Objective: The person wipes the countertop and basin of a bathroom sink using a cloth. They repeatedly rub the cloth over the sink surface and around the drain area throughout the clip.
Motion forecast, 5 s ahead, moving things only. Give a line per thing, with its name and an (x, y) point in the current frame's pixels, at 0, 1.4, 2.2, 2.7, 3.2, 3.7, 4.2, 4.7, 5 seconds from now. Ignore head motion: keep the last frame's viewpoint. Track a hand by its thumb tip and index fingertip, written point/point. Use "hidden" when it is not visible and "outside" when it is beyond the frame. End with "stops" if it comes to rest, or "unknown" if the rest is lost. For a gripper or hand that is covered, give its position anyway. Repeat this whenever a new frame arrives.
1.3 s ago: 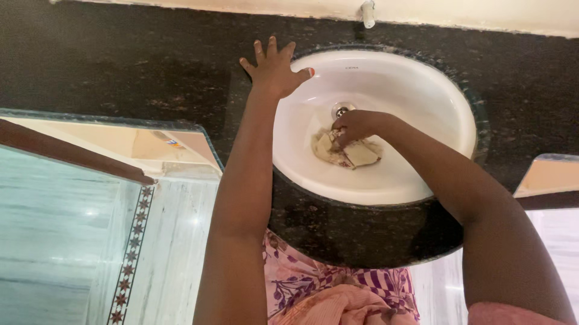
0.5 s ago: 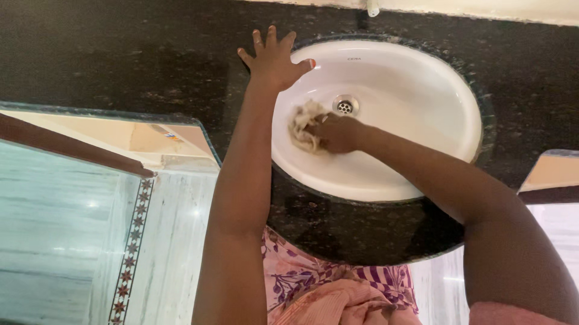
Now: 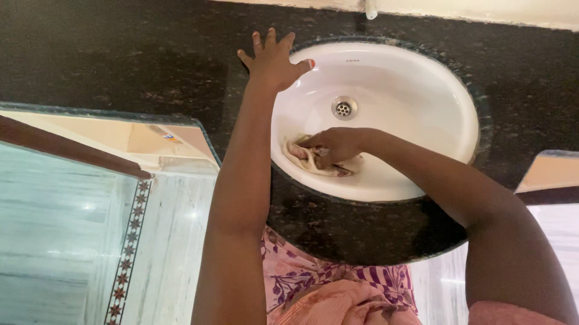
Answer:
cream floral cloth: (318, 158) (334, 160) (301, 136) (348, 141) (355, 115) (299, 163) (367, 104) (319, 181) (335, 127)
right hand: (321, 163)/(305, 141) (331, 164)/(318, 152) (317, 165)/(293, 143) (340, 149)/(351, 147) (365, 106)/(372, 91) (319, 176)/(305, 164) (369, 117)/(370, 106) (324, 182)/(314, 170) (341, 126)/(331, 103)

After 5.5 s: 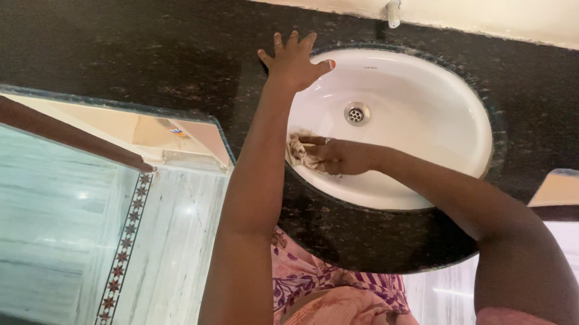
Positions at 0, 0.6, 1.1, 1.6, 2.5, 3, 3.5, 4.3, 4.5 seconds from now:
cream floral cloth: (306, 153) (339, 167) (367, 103) (311, 146) (381, 166) (354, 52) (415, 66) (319, 117) (389, 100)
left hand: (331, 65)/(311, 32) (331, 67)/(311, 33) (331, 65)/(312, 31) (329, 66)/(310, 32) (322, 52)/(306, 26) (333, 48)/(309, 23) (333, 51)/(312, 26) (323, 57)/(305, 26) (324, 59)/(307, 28)
right hand: (324, 169)/(304, 150) (342, 175)/(345, 161) (385, 108)/(386, 94) (330, 171)/(317, 153) (388, 177)/(384, 168) (351, 64)/(351, 53) (408, 91)/(413, 74) (352, 141)/(329, 128) (378, 128)/(389, 125)

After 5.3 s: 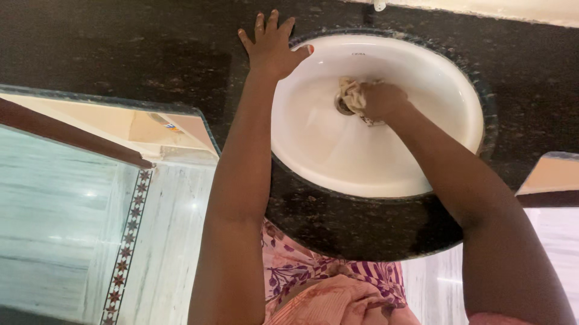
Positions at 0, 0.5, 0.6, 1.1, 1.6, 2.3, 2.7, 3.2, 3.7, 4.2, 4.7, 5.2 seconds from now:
cream floral cloth: (356, 97) (304, 130) (335, 108) (326, 163) (344, 115) (353, 93) (333, 136) (336, 131) (333, 126) (360, 120) (344, 129) (342, 135)
right hand: (368, 114)/(359, 92) (324, 154)/(315, 142) (344, 130)/(332, 115) (323, 166)/(307, 160) (351, 128)/(338, 109) (358, 129)/(352, 110) (331, 143)/(324, 119) (341, 138)/(338, 122) (344, 138)/(338, 124) (366, 125)/(368, 120) (347, 127)/(350, 116) (344, 129)/(331, 117)

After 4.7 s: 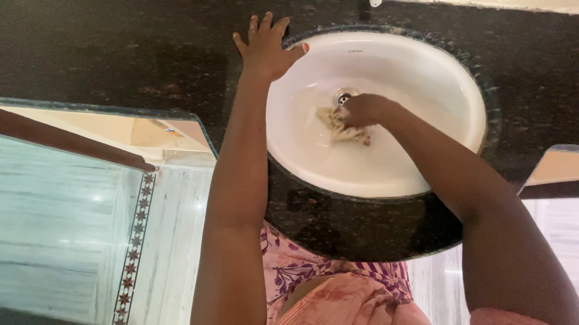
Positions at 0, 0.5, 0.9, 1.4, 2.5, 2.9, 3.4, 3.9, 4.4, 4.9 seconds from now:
cream floral cloth: (342, 126) (340, 133) (370, 109) (354, 94) (346, 96) (346, 97) (358, 138) (350, 94) (327, 163) (375, 100)
right hand: (345, 125)/(348, 114) (342, 127)/(329, 115) (370, 102)/(372, 89) (367, 115)/(353, 105) (334, 128)/(336, 98) (330, 126)/(332, 96) (337, 140)/(335, 127) (351, 121)/(345, 97) (324, 165)/(332, 160) (378, 94)/(385, 84)

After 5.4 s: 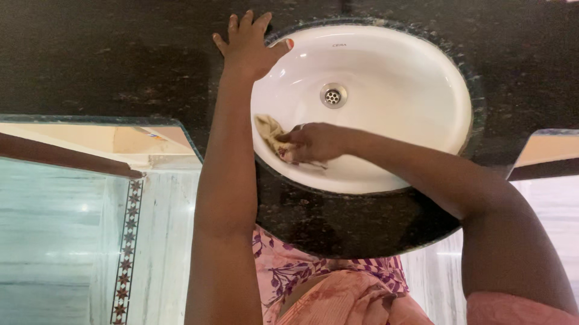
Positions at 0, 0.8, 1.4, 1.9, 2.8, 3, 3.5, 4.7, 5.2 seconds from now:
cream floral cloth: (280, 140) (329, 105) (303, 148) (354, 106) (343, 87) (345, 87) (300, 116) (289, 116) (297, 110)
right hand: (287, 158)/(279, 137) (332, 97)/(346, 79) (298, 149)/(300, 138) (355, 98)/(352, 83) (337, 110)/(328, 86) (332, 115)/(324, 92) (308, 137)/(286, 120) (312, 142)/(283, 125) (316, 136)/(289, 118)

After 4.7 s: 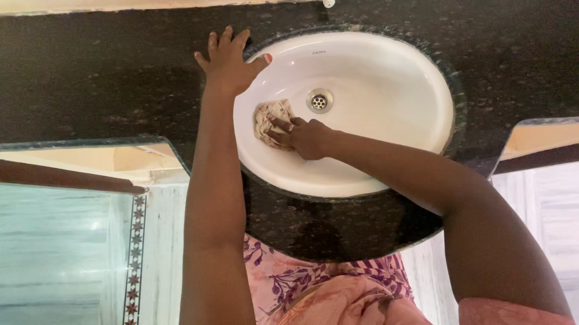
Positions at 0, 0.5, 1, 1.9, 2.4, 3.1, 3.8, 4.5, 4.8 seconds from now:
cream floral cloth: (274, 123) (282, 117) (286, 116) (315, 158) (362, 51) (380, 120) (325, 91) (280, 110) (340, 129)
left hand: (267, 59)/(245, 31) (269, 58)/(248, 29) (266, 57)/(245, 28) (273, 50)/(251, 25) (283, 52)/(259, 25) (284, 52)/(261, 22) (275, 37)/(259, 15) (300, 67)/(284, 43) (297, 67)/(280, 41)
right hand: (299, 147)/(269, 132) (303, 140)/(275, 125) (305, 138)/(280, 121) (330, 170)/(320, 156) (369, 72)/(365, 64) (387, 135)/(389, 125) (333, 97)/(326, 84) (303, 127)/(296, 114) (326, 122)/(334, 111)

